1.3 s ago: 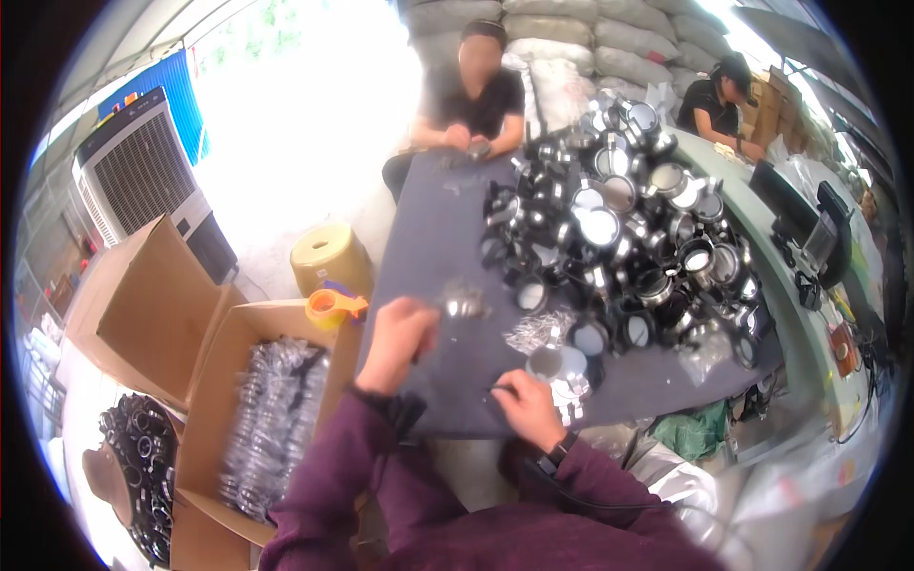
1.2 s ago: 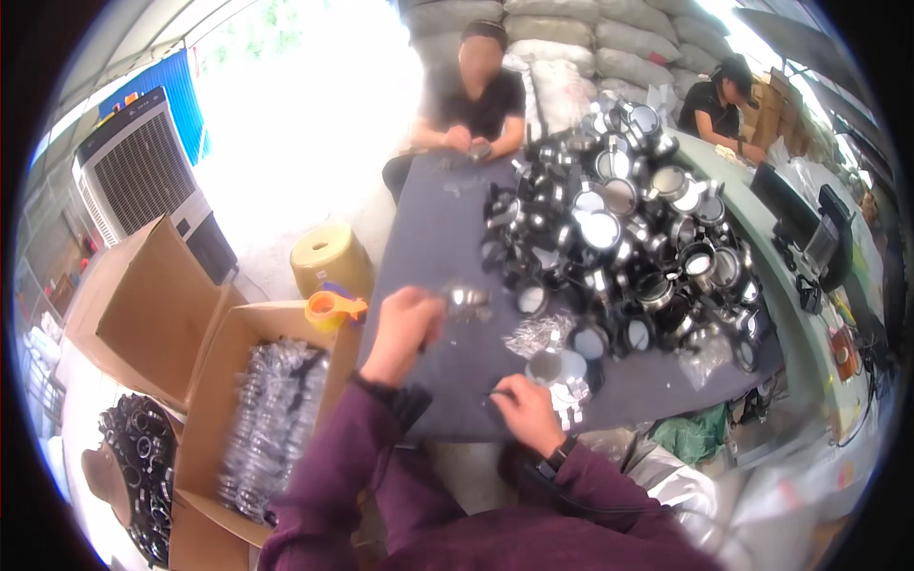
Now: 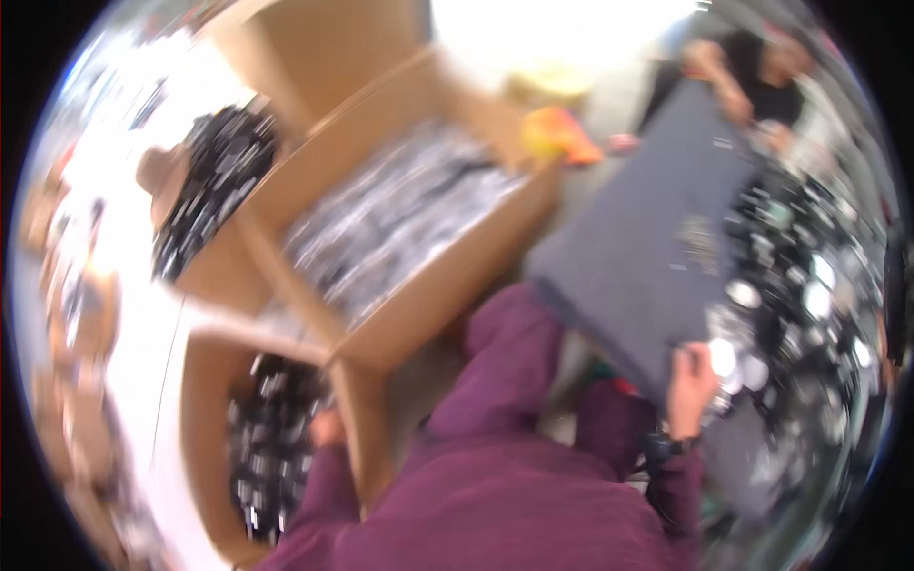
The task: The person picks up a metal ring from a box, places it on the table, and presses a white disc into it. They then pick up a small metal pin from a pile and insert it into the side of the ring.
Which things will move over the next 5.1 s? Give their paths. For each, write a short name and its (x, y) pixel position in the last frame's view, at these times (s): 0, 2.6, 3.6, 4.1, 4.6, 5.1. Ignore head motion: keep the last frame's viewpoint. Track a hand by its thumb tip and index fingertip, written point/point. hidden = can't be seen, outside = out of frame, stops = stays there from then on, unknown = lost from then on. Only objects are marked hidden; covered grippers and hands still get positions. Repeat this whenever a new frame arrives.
small black hand tool: hidden (671, 354) (651, 436) hidden hidden hidden
left hand: (348, 404)/(347, 404) (314, 388)/(315, 383) (332, 428)/(326, 421) (334, 429)/(310, 420) (353, 415)/(314, 401) (346, 412)/(328, 403)
right hand: (686, 358)/(689, 356) (666, 355)/(674, 353) (667, 413)/(664, 424) (713, 443)/(714, 442) (734, 440)/(736, 440) (752, 440)/(753, 434)

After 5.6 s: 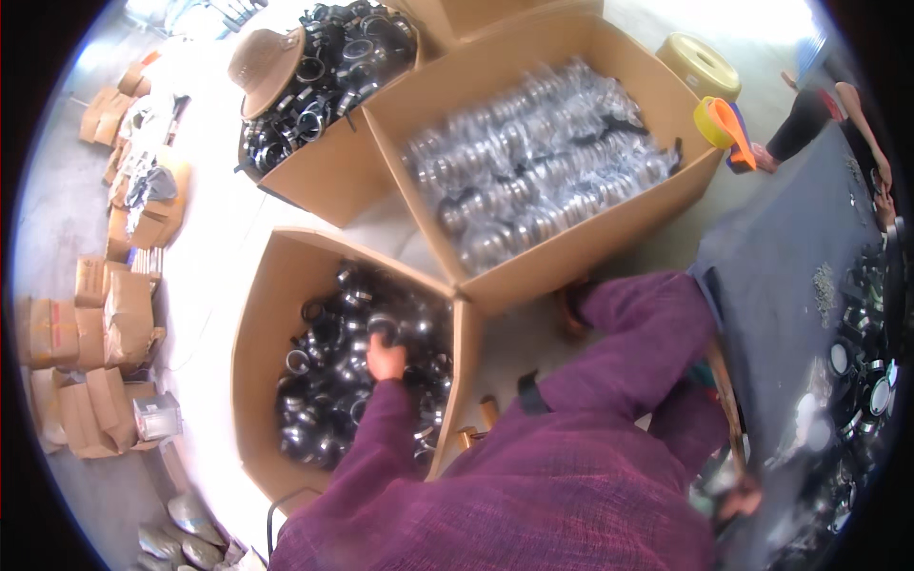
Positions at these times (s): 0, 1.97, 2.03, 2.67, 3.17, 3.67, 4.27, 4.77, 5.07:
bunch of metal rings with black handles: (383, 333) (858, 229) stops
metal ring with black handle: hidden hidden hidden hidden hidden (406, 375) (352, 283) (760, 251) (817, 297)
left hand: (403, 343)/(387, 331) (835, 199)/(854, 173) (823, 188)/(840, 158) (359, 341)/(356, 333) (382, 399)/(360, 393) (418, 390)/(412, 374) (370, 307)/(366, 300) (728, 280)/(740, 264) (795, 296)/(804, 290)
right hand: (753, 483)/(751, 492) (762, 398)/(772, 381) (763, 400)/(772, 383) (794, 388)/(794, 373) (797, 397)/(796, 382) (797, 393)/(796, 379) (792, 393)/(791, 380) (798, 370)/(822, 345) (809, 352)/(819, 336)

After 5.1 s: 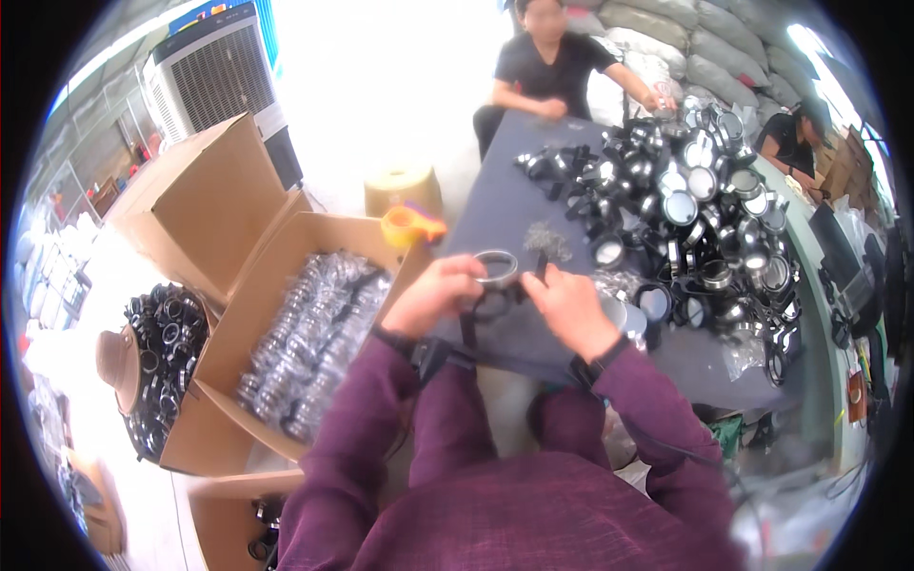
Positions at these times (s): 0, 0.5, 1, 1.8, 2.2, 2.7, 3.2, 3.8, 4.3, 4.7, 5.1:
metal ring with black handle: (494, 267) (506, 291) (513, 292) (509, 269) (508, 276) (513, 284) (513, 283) (514, 291) (511, 285) (512, 286) (505, 290)
left hand: (473, 289)/(480, 277) (470, 284)/(474, 272) (475, 294)/(474, 268) (491, 285)/(489, 263) (502, 298)/(502, 268) (515, 307)/(509, 280) (514, 307)/(509, 279) (521, 313)/(499, 265) (524, 311)/(516, 279) (527, 309)/(523, 282) (507, 296)/(511, 286)
right hand: (539, 294)/(532, 278) (530, 315)/(544, 310) (551, 319)/(551, 327) (680, 338)/(683, 346) (677, 358)/(694, 340) (621, 295)/(620, 292) (623, 295)/(625, 294) (533, 293)/(534, 286) (532, 296)/(530, 287) (531, 300)/(529, 291) (529, 289)/(531, 286)

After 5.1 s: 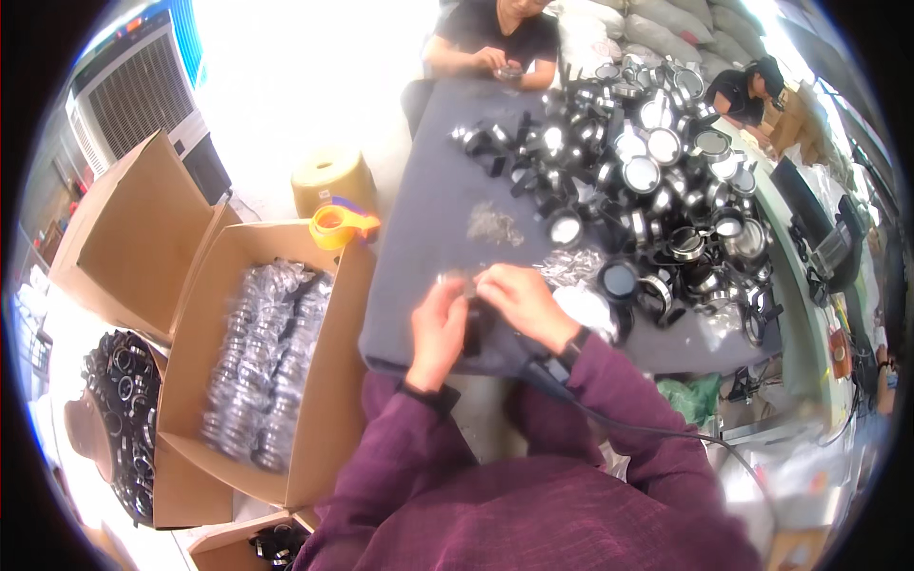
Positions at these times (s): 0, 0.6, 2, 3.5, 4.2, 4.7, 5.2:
right hand: (483, 287)/(486, 283) (577, 255)/(575, 253) (514, 210)/(514, 209) (520, 255)/(520, 255) (487, 297)/(489, 293) (485, 305)/(485, 300) (474, 307)/(475, 302)

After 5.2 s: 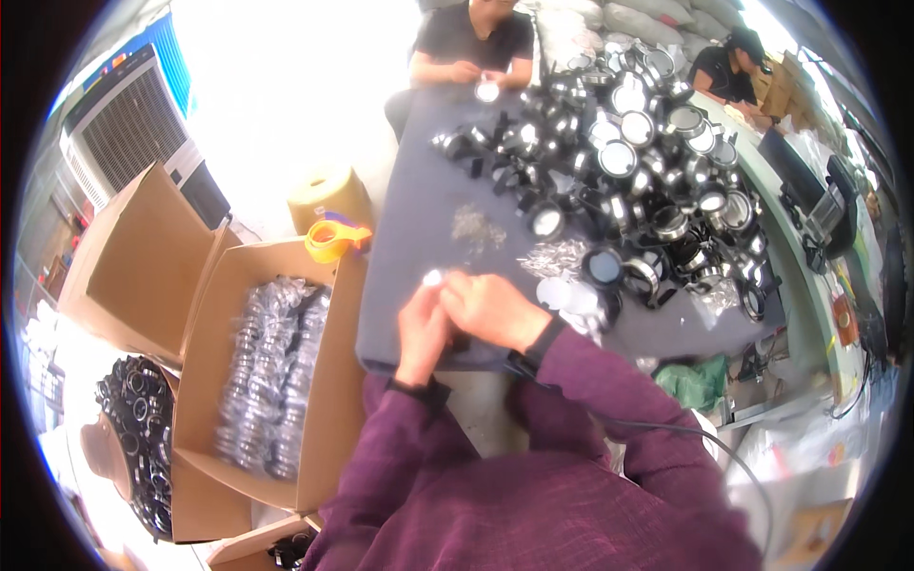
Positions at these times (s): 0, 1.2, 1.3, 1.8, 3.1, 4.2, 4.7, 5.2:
left hand: (442, 298)/(449, 285) (458, 293)/(456, 282) (438, 303)/(436, 291) (435, 297)/(435, 288) (436, 299)/(437, 287) (415, 305)/(415, 292) (409, 306)/(408, 305) (430, 305)/(429, 306)
right hand: (456, 306)/(456, 300) (516, 245)/(516, 241) (498, 253)/(498, 251) (477, 286)/(476, 287) (451, 290)/(452, 299) (434, 302)/(457, 277) (475, 299)/(472, 299) (457, 313)/(455, 302)

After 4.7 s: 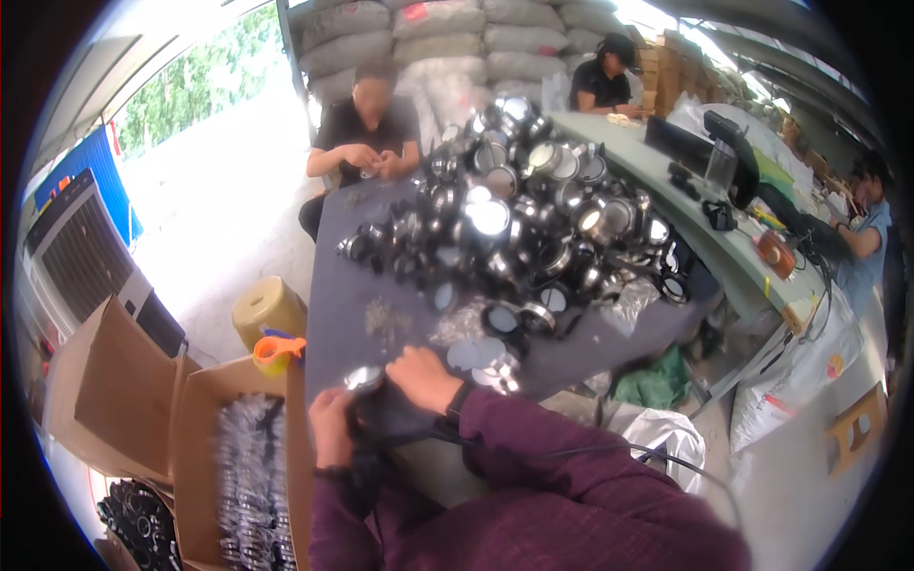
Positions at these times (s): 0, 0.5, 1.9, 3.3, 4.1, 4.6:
left hand: (350, 392)/(349, 391) (367, 387)/(366, 388) (362, 379)/(362, 380) outside outside outside
right hand: (405, 373)/(403, 374) (387, 389)/(382, 380) (449, 368)/(456, 366) (447, 381)/(451, 374) (460, 370)/(465, 366) (517, 344)/(513, 341)

